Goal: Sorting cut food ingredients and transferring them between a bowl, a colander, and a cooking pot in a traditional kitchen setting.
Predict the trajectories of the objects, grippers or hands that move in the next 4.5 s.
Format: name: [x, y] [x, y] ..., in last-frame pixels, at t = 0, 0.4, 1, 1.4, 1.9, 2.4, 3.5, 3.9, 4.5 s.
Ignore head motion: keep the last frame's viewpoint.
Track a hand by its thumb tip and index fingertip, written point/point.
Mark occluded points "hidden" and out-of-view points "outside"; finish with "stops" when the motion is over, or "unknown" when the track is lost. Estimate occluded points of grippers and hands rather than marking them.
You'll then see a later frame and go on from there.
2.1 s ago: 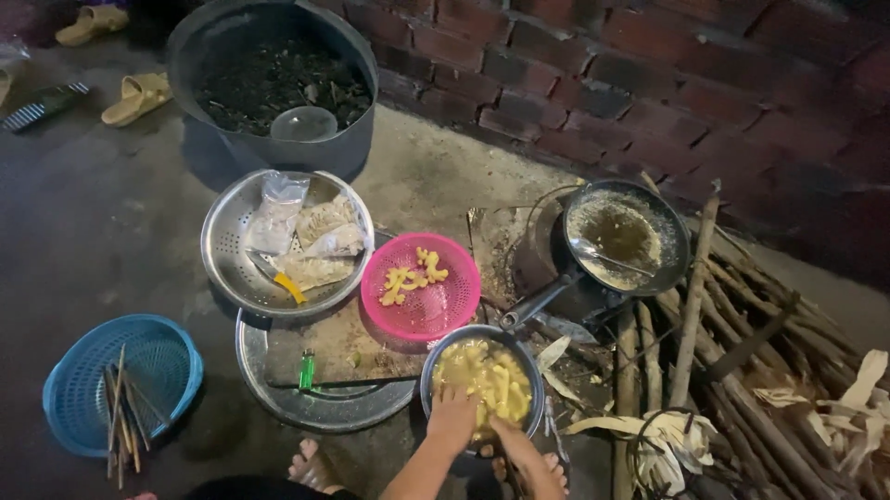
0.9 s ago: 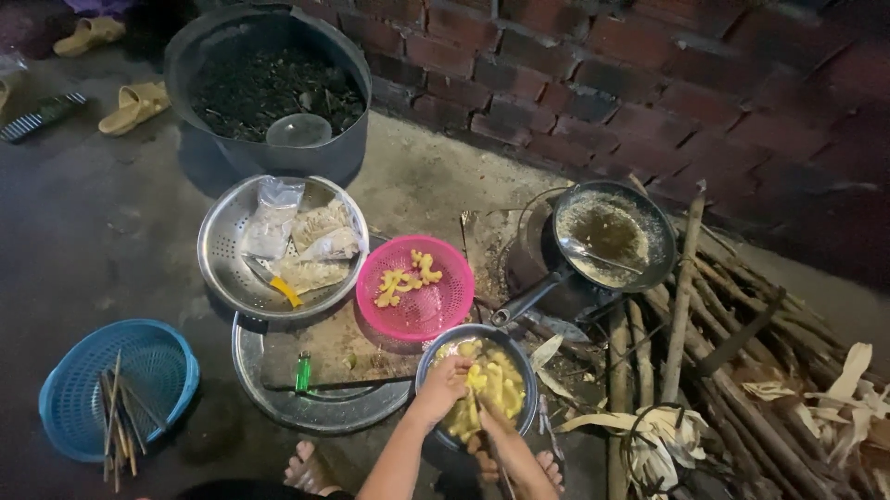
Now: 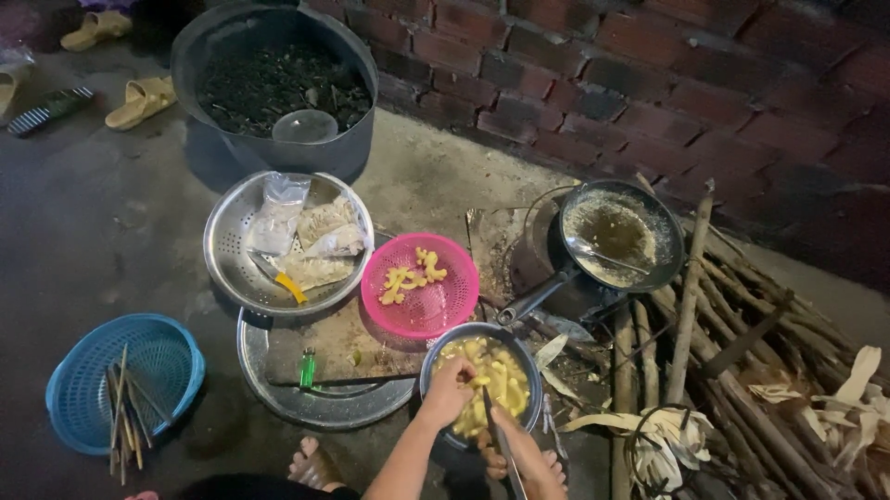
left hand: [468, 393]/[474, 377] [473, 388]/[477, 369] [474, 400]/[484, 387] [471, 388]/[484, 379] [473, 384]/[481, 379] [478, 388]/[481, 383] [485, 390]/[487, 381] [481, 382]/[483, 394] [478, 396]/[484, 373]
right hand: [499, 408]/[486, 414] [496, 407]/[490, 396] [499, 404]/[497, 389] [502, 404]/[503, 386] [503, 403]/[487, 411] [511, 399]/[498, 394] [500, 406]/[491, 393] [506, 405]/[497, 397] [504, 405]/[489, 406]

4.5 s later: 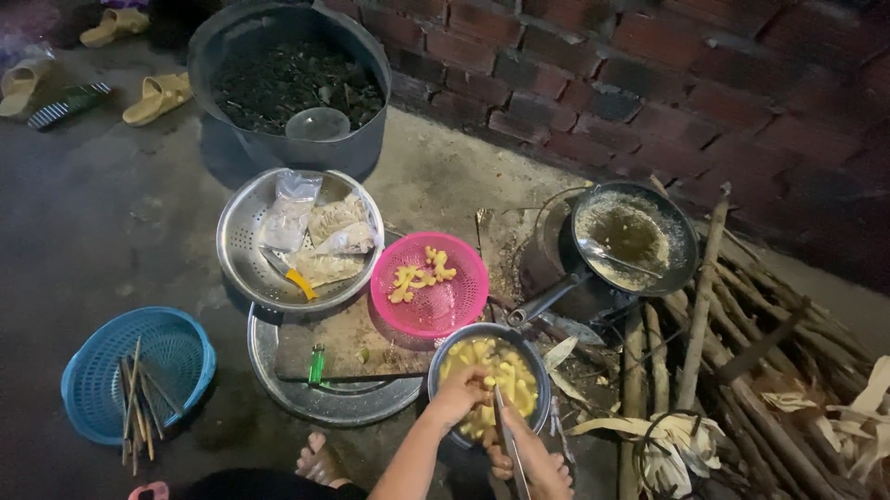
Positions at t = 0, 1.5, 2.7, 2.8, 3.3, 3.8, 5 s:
left hand: [485, 396]/[491, 374] [472, 395]/[482, 373] [471, 392]/[481, 379] [471, 396]/[481, 377] [473, 400]/[479, 379] stops
right hand: [511, 406]/[496, 407] [495, 413]/[494, 396] [504, 407]/[486, 408] [498, 411]/[489, 403] [499, 408]/[493, 395] [509, 403]/[489, 438] [505, 410]/[491, 423]

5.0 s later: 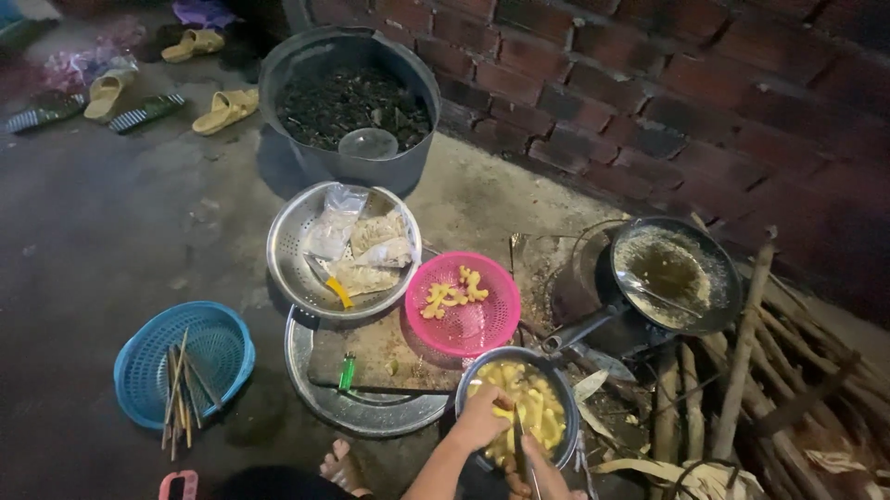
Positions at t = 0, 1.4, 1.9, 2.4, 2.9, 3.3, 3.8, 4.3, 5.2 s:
long metal knife: [526, 458] [527, 457] [545, 445] [547, 450] [540, 453] [539, 456] [540, 468] [539, 470] [544, 477]
knobby peeled ginger piece: [505, 412] hidden hidden hidden hidden [502, 412] [504, 419] [501, 406] [473, 301]
left hand: [503, 424]/[507, 406] [499, 421]/[497, 419] [517, 427]/[517, 418] [514, 422]/[518, 411] [513, 419]/[513, 412] [509, 412]/[508, 408] [502, 412]/[504, 407] [489, 401]/[491, 398] [444, 358]/[444, 353]
right hand: [531, 435]/[515, 447] [529, 430]/[522, 441] [547, 414]/[536, 450] [548, 417]/[531, 447] [541, 421]/[528, 456] [543, 424]/[526, 463] [537, 431]/[518, 464] [536, 431]/[518, 466] [544, 441]/[523, 440]

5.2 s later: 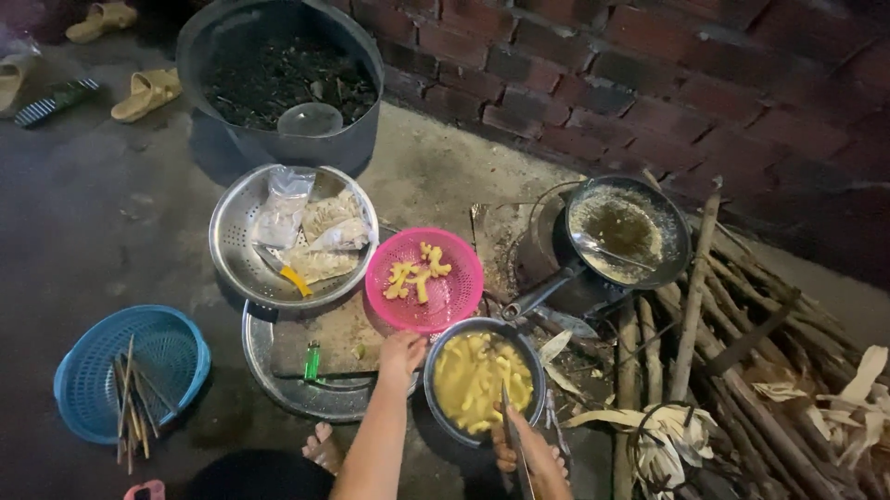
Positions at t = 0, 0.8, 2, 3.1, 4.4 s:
left hand: [411, 335]/[411, 330] [478, 414]/[473, 392] [449, 349]/[448, 337] [455, 358]/[458, 341] [459, 360]/[458, 344]
right hand: [512, 405]/[492, 407] [514, 403]/[498, 422] [508, 397]/[506, 387] [511, 395]/[524, 389] [499, 399]/[514, 392]

